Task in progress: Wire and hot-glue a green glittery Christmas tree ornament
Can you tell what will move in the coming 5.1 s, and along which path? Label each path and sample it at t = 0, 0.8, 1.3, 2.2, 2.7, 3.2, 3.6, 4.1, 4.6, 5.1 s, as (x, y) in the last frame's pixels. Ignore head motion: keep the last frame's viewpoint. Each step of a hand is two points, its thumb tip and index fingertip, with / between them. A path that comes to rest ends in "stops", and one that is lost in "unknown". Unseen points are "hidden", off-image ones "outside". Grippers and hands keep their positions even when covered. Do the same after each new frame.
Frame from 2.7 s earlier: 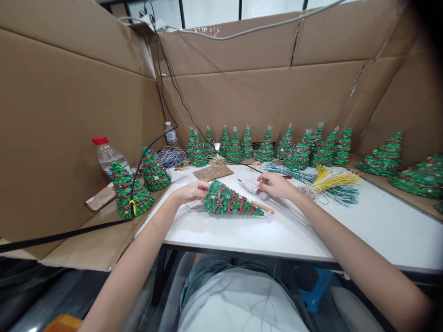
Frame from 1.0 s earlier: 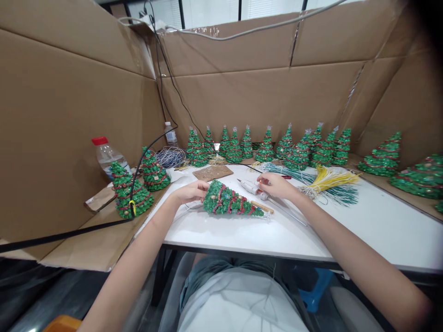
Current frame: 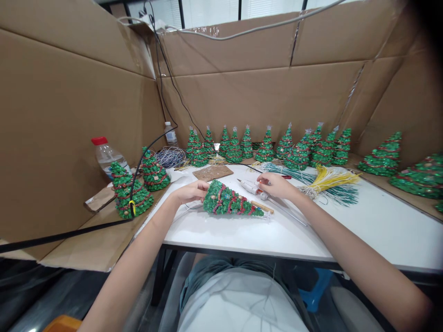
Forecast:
right hand: (260, 185)/(256, 183) (260, 185)/(257, 183) (260, 185)/(256, 184) (260, 185)/(257, 185) (260, 185)/(257, 185) (260, 185)/(257, 185) (260, 185)/(257, 185) (260, 185)/(257, 185) (269, 175)/(265, 173) (316, 175)/(312, 176)

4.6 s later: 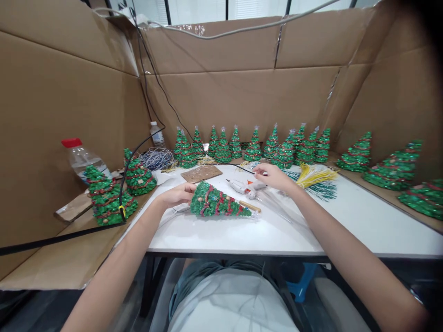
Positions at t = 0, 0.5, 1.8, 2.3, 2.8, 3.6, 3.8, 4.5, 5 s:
single yellow wire: hidden hidden (302, 160) (317, 146) (303, 122) (246, 158) (242, 165) (250, 183) (253, 202)
left hand: (198, 202)/(201, 201) (199, 201)/(201, 201) (197, 201)/(201, 200) (199, 202)/(202, 200) (200, 201)/(204, 199) (206, 194)/(204, 184) (209, 188)/(208, 180) (204, 187)/(206, 185) (206, 188)/(205, 183)
right hand: (257, 175)/(253, 174) (300, 174)/(296, 175) (304, 155)/(304, 156) (328, 119)/(324, 121) (334, 86)/(331, 93) (258, 145)/(261, 149) (241, 159)/(245, 159) (232, 181)/(229, 177) (229, 197)/(222, 197)

